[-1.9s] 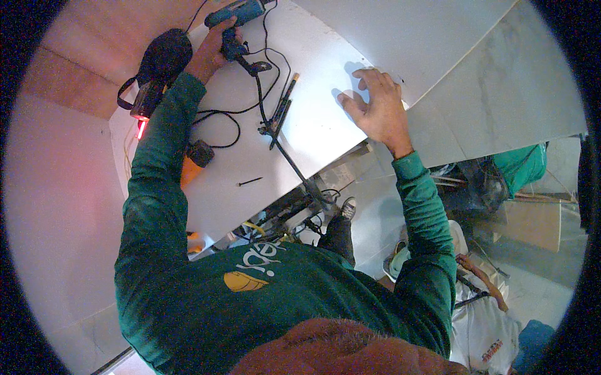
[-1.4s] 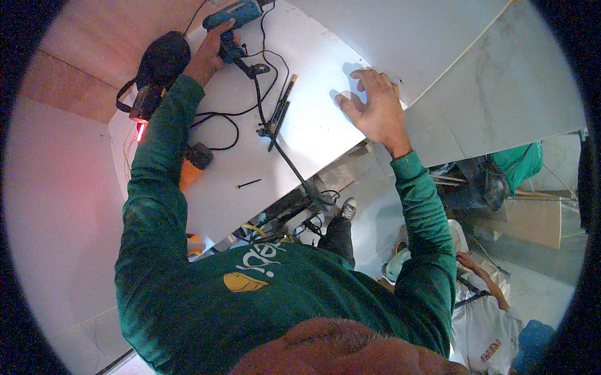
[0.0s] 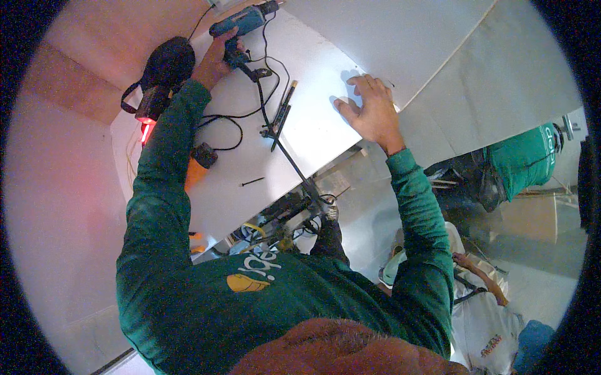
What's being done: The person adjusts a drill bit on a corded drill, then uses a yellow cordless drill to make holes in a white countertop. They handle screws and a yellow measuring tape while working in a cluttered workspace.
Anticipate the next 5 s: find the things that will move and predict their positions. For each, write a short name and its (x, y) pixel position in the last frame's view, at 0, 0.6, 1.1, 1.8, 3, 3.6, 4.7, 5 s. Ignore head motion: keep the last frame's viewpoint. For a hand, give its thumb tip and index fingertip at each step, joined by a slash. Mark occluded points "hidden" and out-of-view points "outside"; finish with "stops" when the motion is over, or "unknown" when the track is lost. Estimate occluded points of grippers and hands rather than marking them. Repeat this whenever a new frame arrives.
blue corded drill: (238, 28) (226, 35) (211, 52) (226, 130) (251, 119) (131, 220) (189, 197) (173, 214)
orange-yellow cordless drill: (196, 170) (196, 170) (196, 170) (196, 170) (196, 170) (196, 170) (173, 154) (120, 199)
left hand: (235, 28)/(234, 35) (215, 35)/(221, 41) (198, 54)/(206, 55) (291, 110)/(260, 108) (262, 249)/(242, 224) (181, 257)/(161, 239) (175, 182)/(155, 170) (118, 215)/(109, 209)
right hand: (340, 103)/(354, 82) (339, 103)/(352, 81) (337, 103)/(350, 81) (225, 59)/(243, 78) (265, 112)/(265, 67) (157, 190)/(140, 144) (236, 165)/(214, 89) (202, 204)/(174, 145)

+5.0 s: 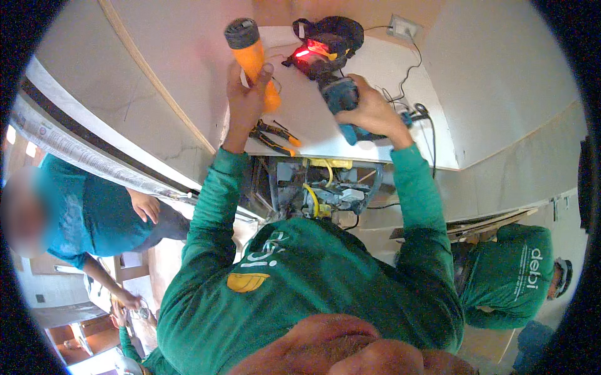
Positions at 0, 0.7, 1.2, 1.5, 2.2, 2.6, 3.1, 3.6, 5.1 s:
blue corded drill: (342, 99) (324, 98) (313, 100) (305, 102) (275, 109) stops
orange-yellow cordless drill: (255, 67) (264, 57) (324, 69) (343, 95) (446, 132) (428, 111) (424, 126) (432, 123) (428, 126)
thin yellow wire: (260, 70) (260, 70) (260, 70) (260, 70) (260, 70) (260, 70) (260, 70) (231, 77) (397, 189)
left hand: (272, 68)/(261, 60) (280, 82)/(265, 64) (335, 66)/(334, 45) (358, 94)/(370, 82) (426, 160)/(465, 118) (424, 183)/(402, 134) (247, 135)/(240, 119) (233, 104)/(228, 100) (422, 240)/(418, 234)
right hand: (340, 118)/(348, 75) (269, 80)/(271, 73) (292, 66)/(292, 58) (412, 89)/(399, 69) (427, 175)/(443, 141) (424, 150)/(429, 124) (429, 147)/(426, 133) (437, 139)/(435, 132) (415, 229)/(414, 205)

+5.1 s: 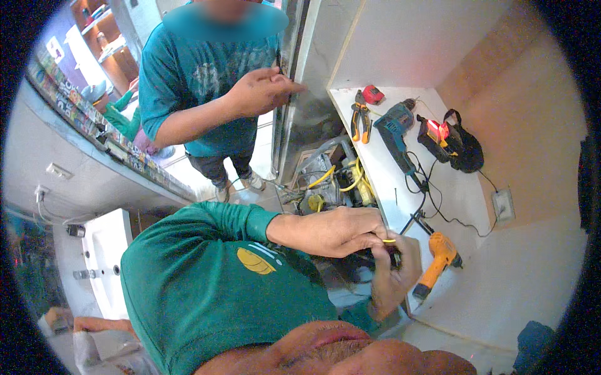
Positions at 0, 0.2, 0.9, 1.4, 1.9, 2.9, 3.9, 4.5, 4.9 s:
thin yellow wire: (388, 241) (360, 237) (343, 251) (335, 256) (334, 251) (346, 268) (371, 293) (342, 302) (345, 299)
left hand: (376, 242)/(378, 239) (347, 239)/(346, 231) (326, 260)/(326, 257) (324, 258)/(321, 258) (320, 256)/(314, 258) (338, 264)/(337, 263) (364, 286)/(364, 285) (332, 295)/(334, 291) (334, 294)/(337, 292)
right hand: (375, 248)/(393, 235) (352, 234)/(360, 232) (359, 244)/(354, 251) (346, 251)/(342, 256) (381, 246)/(385, 242) (348, 283)/(354, 272) (371, 310)/(374, 305) (354, 310)/(358, 305) (360, 309)/(358, 303)

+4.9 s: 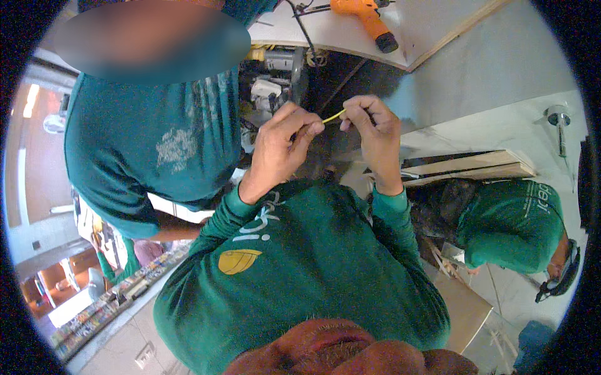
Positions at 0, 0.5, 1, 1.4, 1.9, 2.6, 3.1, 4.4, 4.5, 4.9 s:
thin yellow wire: (332, 118) (345, 103) (349, 92) (351, 92) (350, 92) (345, 103) (298, 108) (282, 69) (274, 77) (249, 114)
left hand: (317, 126)/(317, 123) (334, 117)/(328, 117) (349, 101)/(349, 105) (347, 106)/(343, 99) (342, 105)/(339, 100) (336, 121)/(332, 116) (293, 128)/(290, 125) (276, 88)/(280, 88) (265, 96)/(270, 95) (242, 130)/(248, 132)
right hand: (351, 107)/(346, 107) (355, 99)/(347, 94) (349, 87)/(348, 86) (362, 79)/(350, 85) (356, 87)/(353, 89) (361, 90)/(354, 91) (354, 56)/(354, 59) (278, 22)/(275, 18) (271, 20)/(269, 17) (288, 16)/(288, 12)

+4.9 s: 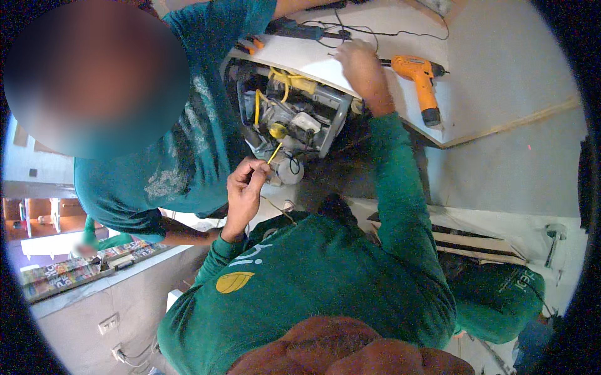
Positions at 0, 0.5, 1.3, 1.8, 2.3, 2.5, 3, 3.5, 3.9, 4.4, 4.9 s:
thin yellow wire: (274, 154) (283, 113) (222, 71) (270, 47) (294, 53) (310, 49) (346, 59) (355, 74) (385, 96) (389, 145) (400, 163)
pliers with orange and black handles: (250, 44) (250, 44) (230, 20) (285, 72) (293, 72) (305, 70) (344, 72) (372, 83) (376, 115) (380, 158) (378, 182)
left hand: (263, 168)/(268, 170) (275, 126)/(278, 132) (216, 83)/(223, 84) (257, 56)/(262, 60) (283, 60)/(284, 65) (294, 57)/(293, 63) (331, 61)/(331, 67) (351, 66)/(355, 65) (384, 102)/(380, 104) (383, 149)/(380, 143) (394, 168)/(395, 160)
right hand: (338, 60)/(340, 55) (289, 61)/(296, 55) (234, 41)/(242, 29) (284, 92)/(282, 88) (289, 91)/(296, 82) (296, 87)/(305, 76) (329, 87)/(345, 76) (355, 97)/(371, 87) (366, 128)/(378, 118) (372, 172)/(382, 160) (363, 178)/(373, 167)

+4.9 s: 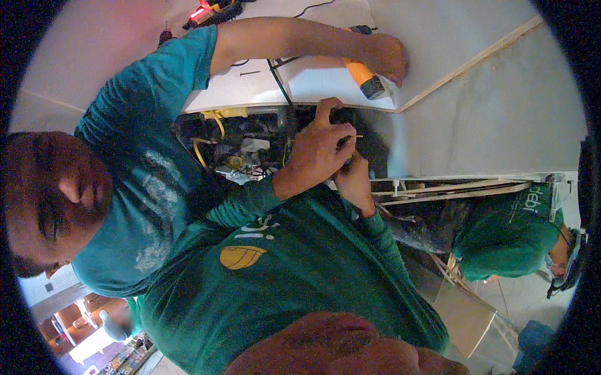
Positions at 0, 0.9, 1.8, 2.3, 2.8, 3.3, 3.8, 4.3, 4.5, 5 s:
thin yellow wire: (357, 137) hidden (323, 121) (290, 96) (264, 148) (213, 126) hidden hidden hidden hidden
pliers with orange and black handles: (346, 161) (347, 160) (331, 163) (367, 126) (262, 56) (201, 35) (210, 34) (221, 33) (226, 33) (226, 33)
left hand: (353, 144)/(351, 136) (339, 154)/(337, 152) (324, 129)/(318, 126) (293, 105)/(294, 109) (265, 149)/(261, 152) (213, 133)/(211, 131) outside outside outside (358, 3)/(360, 3)
right hand: (334, 163)/(339, 149) (347, 176)/(353, 165) (346, 178)/(342, 158) (350, 147)/(342, 131) (264, 70)/(270, 53) (201, 49)/(208, 42) (206, 52)/(218, 43) (454, 133)/(476, 126) (458, 136)/(478, 137) (460, 139)/(476, 141)

